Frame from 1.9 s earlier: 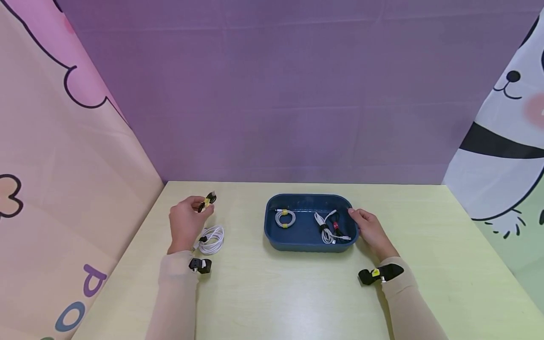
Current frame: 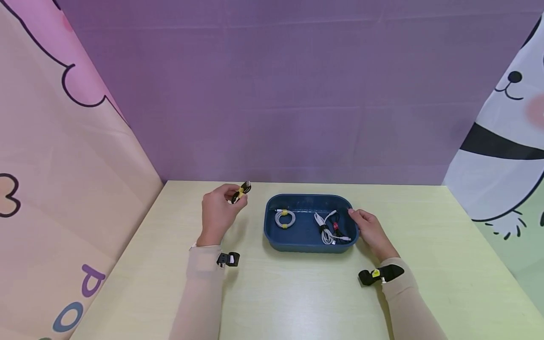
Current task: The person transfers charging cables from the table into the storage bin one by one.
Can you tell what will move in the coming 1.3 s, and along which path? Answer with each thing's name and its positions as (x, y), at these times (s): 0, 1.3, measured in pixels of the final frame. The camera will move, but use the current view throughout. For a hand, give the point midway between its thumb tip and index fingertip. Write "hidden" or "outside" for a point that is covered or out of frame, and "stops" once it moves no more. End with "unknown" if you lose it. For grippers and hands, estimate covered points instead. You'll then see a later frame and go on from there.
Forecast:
black coiled cable with yellow ties: (241, 193) (252, 195)
left hand: (236, 192) (248, 194)

